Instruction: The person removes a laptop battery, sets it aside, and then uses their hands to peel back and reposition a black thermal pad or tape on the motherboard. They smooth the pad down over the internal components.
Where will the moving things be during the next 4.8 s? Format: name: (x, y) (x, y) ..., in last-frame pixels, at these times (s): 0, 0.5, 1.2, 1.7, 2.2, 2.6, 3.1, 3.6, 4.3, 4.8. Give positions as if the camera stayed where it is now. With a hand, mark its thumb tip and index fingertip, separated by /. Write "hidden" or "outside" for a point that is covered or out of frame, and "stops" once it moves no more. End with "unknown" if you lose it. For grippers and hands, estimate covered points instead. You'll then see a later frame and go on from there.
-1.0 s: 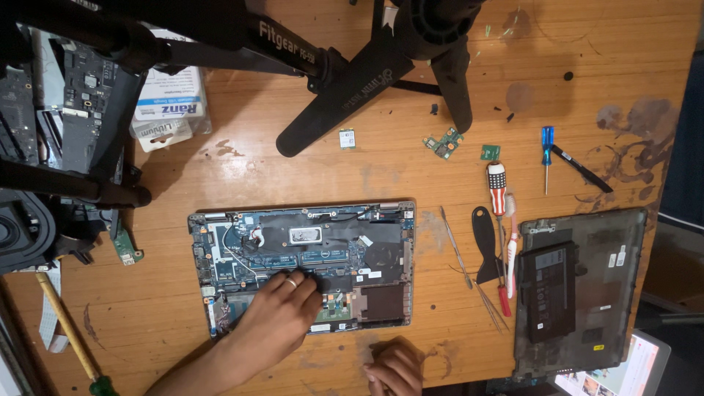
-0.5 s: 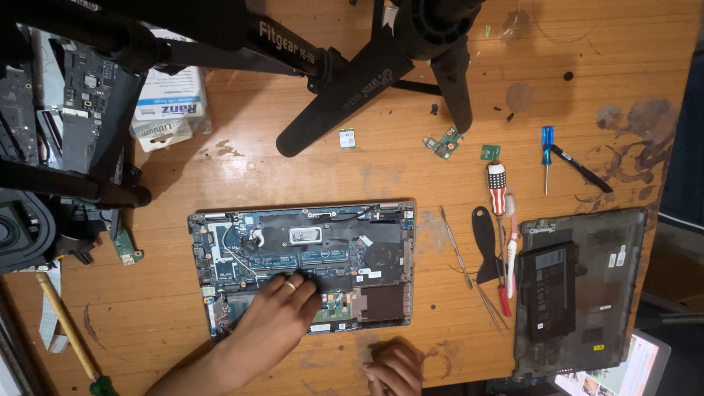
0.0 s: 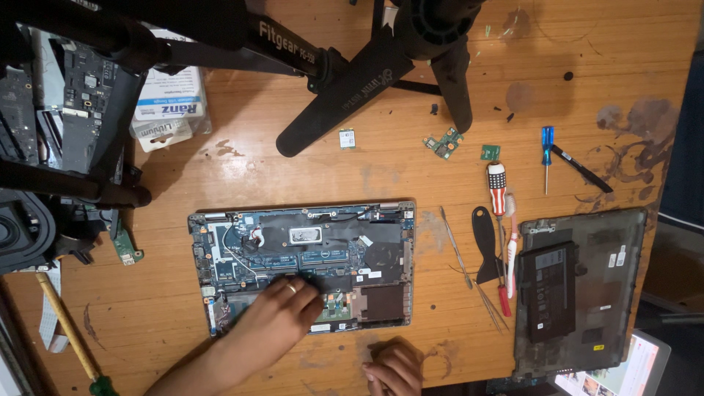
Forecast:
left hand: (297, 318)/(310, 306) (294, 322)/(308, 303) (301, 324)/(314, 304) (306, 331)/(314, 310) (301, 328)/(317, 308) (303, 320)/(319, 302) (318, 319)/(337, 303) (322, 317)/(333, 308) (326, 323)/(330, 311) (317, 315)/(334, 299)

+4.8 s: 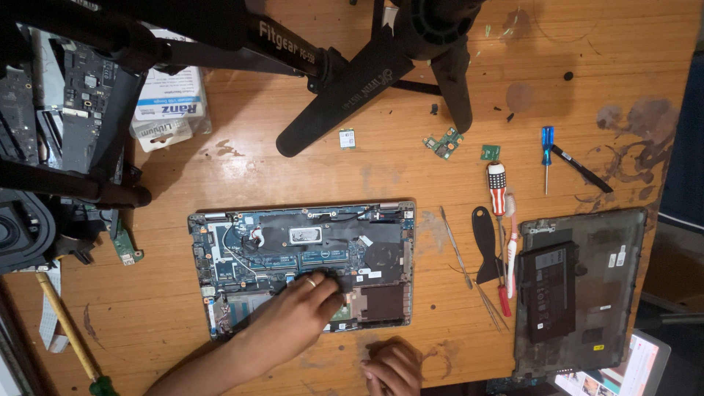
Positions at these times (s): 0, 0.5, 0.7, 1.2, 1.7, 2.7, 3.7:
left hand: (318, 316)/(334, 299) (340, 316)/(329, 305) (339, 308)/(328, 304) (336, 304)/(331, 303) (340, 308)/(332, 307) (324, 307)/(340, 300) (332, 305)/(332, 297)

